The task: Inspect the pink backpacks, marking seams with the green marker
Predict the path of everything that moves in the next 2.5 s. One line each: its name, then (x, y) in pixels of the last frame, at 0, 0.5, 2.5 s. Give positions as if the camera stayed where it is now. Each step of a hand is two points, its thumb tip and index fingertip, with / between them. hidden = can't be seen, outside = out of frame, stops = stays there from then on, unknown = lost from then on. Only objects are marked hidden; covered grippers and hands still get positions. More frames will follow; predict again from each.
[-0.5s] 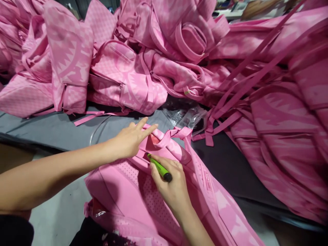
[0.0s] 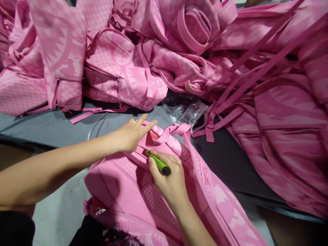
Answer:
left hand: (132, 140)/(154, 122) (132, 137)/(153, 121) (132, 140)/(147, 119)
right hand: (148, 156)/(145, 151) (147, 157)/(143, 150) (182, 135)/(184, 131)

